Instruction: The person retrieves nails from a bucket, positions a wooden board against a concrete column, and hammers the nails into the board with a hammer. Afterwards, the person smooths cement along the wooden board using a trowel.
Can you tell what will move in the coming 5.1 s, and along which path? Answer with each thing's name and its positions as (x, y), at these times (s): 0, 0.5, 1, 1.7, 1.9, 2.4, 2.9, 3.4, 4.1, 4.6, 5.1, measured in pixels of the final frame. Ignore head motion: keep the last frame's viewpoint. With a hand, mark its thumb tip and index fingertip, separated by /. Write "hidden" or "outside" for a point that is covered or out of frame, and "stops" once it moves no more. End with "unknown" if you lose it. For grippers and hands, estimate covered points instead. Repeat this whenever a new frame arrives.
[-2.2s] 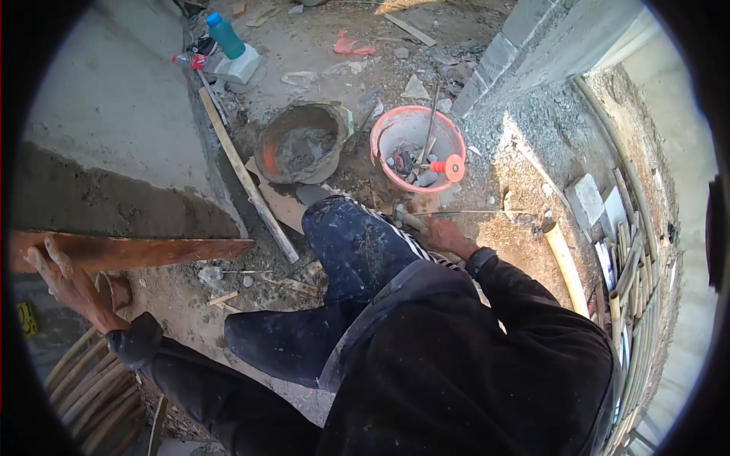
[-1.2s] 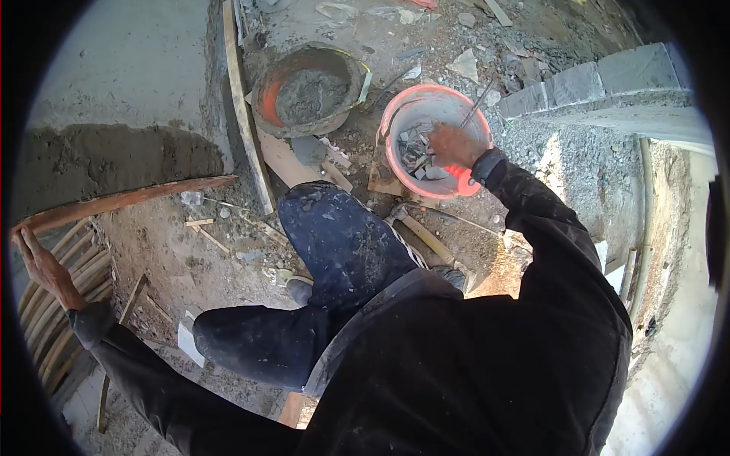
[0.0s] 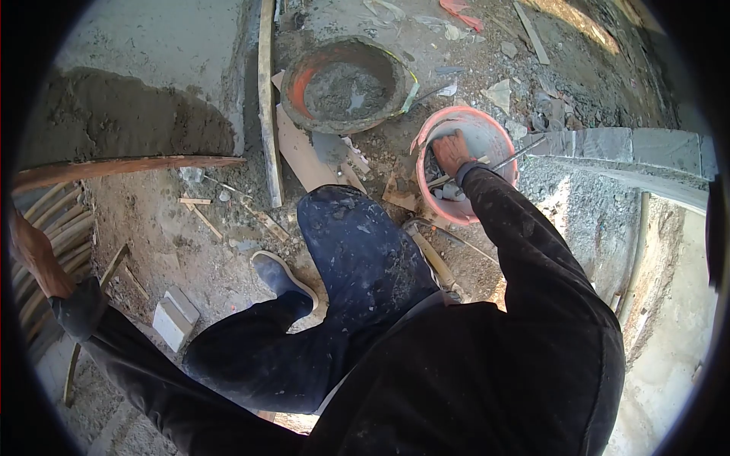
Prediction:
claw hammer with wooden handle: (429, 251) (429, 251) (429, 251) (429, 251) (429, 251) (398, 247) (317, 236) (91, 201) hidden (34, 199) (365, 288)
right hand: (438, 148)/(440, 152) (439, 149)/(441, 152) (435, 154)/(438, 155) (434, 148)/(436, 144) (447, 142)/(450, 139) (431, 231)/(431, 227) (410, 239)/(412, 239) (98, 197)/(96, 187) unknown

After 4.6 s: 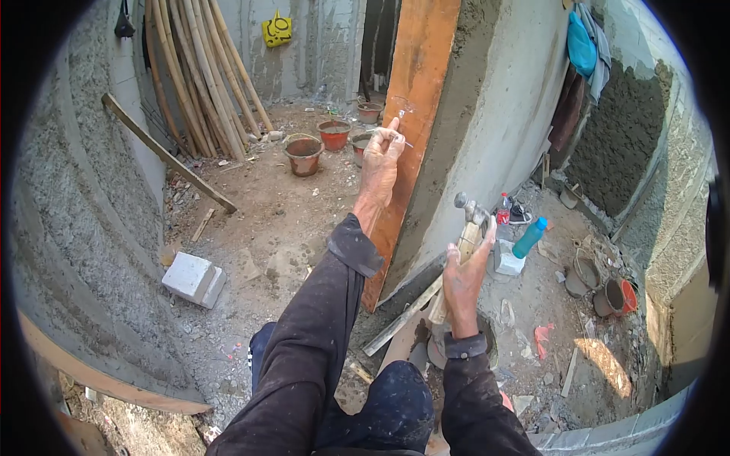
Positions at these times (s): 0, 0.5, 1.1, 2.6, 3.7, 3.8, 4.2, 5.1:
claw hammer with wooden handle: (467, 243) (414, 424) (505, 281) (397, 114) (404, 111) (416, 144) (442, 355) (446, 392)
small metal nail: (405, 142) (400, 115) (402, 113) hidden hidden hidden hidden hidden
left hand: (404, 138)/(404, 140) (392, 116)/(393, 116) (405, 116)/(402, 114) (413, 145)/(376, 135) (412, 141)/(375, 131) (414, 144)/(381, 131) (426, 139)/(371, 100) (449, 391)/(446, 375)
right hand: (459, 246)/(491, 222) (409, 427)/(411, 419) (506, 317)/(516, 273) (456, 132)/(404, 96) (462, 150)/(424, 101) (461, 193)/(442, 129) (435, 370)/(447, 345) (432, 416)/(440, 397)

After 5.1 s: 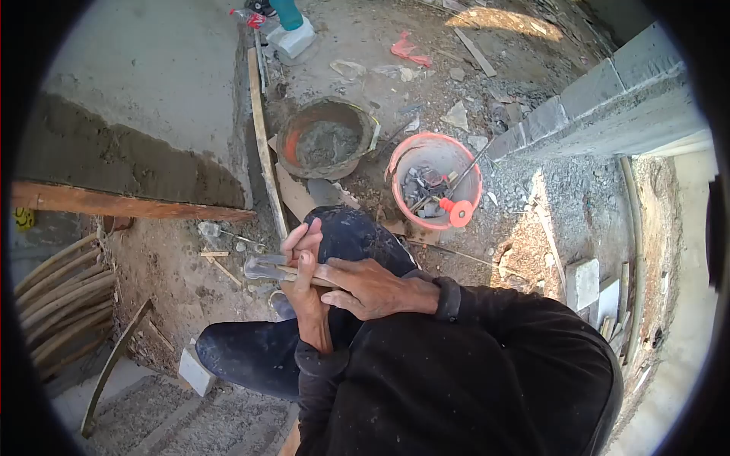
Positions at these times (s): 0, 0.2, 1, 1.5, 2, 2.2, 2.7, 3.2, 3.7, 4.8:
claw hammer with wooden handle: (297, 274) (291, 291) (234, 343) (236, 338) (239, 335) (242, 334) (241, 336) (243, 342) (243, 340) (141, 398)
left hand: (307, 259)/(301, 231) (283, 265)/(282, 264) (231, 323)/(227, 323) (229, 317)/(226, 317) (227, 314)/(225, 311) (228, 311)/(227, 311) (230, 315)/(230, 318) (225, 321)/(225, 322) (230, 319)/(232, 320) (118, 364)/(117, 358)
right hand: (332, 291)/(315, 265) (388, 235)/(380, 225) (408, 187)/(412, 185) (403, 197)/(407, 196) (427, 157)/(427, 155) (409, 173)/(414, 171) (408, 188)/(410, 188) (419, 173)/(417, 175) (426, 169)/(423, 172) (104, 376)/(109, 369)

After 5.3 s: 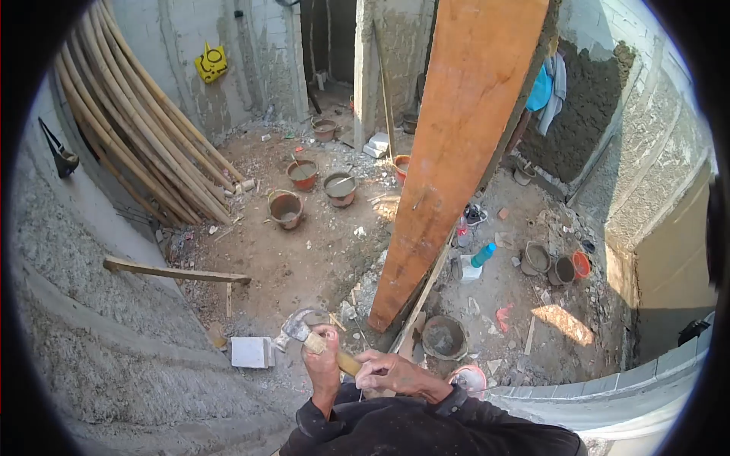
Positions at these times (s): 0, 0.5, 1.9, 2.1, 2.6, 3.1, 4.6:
claw hammer with wooden handle: (325, 348) (600, 147) hidden hidden hidden hidden hidden
small metal nail: (362, 394) (506, 315) hidden hidden hidden hidden hidden
left hand: (335, 334)/(336, 335) (488, 321)/(492, 270) unknown
right hand: (363, 382)/(360, 379) (547, 306)/(533, 297) unknown

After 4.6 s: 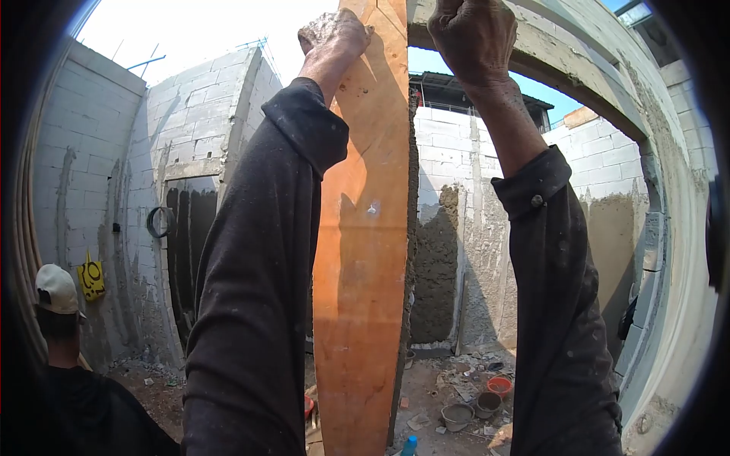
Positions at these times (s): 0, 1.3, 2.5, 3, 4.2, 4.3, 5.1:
claw hammer with wooden handle: hidden (517, 410) outside (427, 454) (433, 398) (431, 394) outside
small metal nail: hidden hidden hidden outside (366, 329) stops
left hand: (369, 30)/(349, 28) (320, 416)/(290, 393) outside outside (361, 335)/(359, 325) (364, 336)/(361, 326) (327, 340)/(309, 316)
right hand: (429, 17)/outside (490, 429)/(522, 400) outside outside/(416, 453) (417, 435)/(446, 402) (419, 431)/(446, 399) outside/(443, 454)

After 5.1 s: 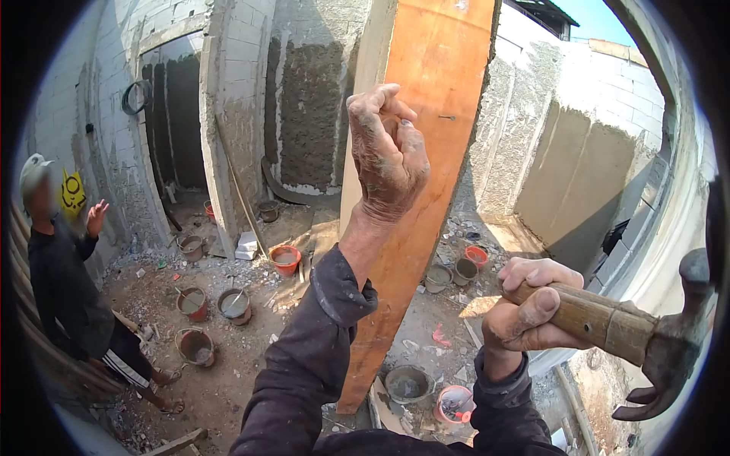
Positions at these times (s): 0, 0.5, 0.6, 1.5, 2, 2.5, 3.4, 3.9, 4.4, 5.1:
claw hammer with wooden handle: (605, 324) (561, 257) (482, 172) (495, 191) (464, 413) (472, 446) (477, 441) (479, 438) (465, 434) (437, 426)
left hand: (404, 123)/(394, 86) (398, 125)/(398, 92) (397, 123)/(398, 91) (400, 123)/(401, 96) outside outside unknown
right hand: (536, 277)/(547, 262) (493, 238)/(525, 216) (475, 222)/(509, 185) (478, 241)/(513, 205) (450, 421)/(458, 414) (466, 451)/(465, 454) unknown

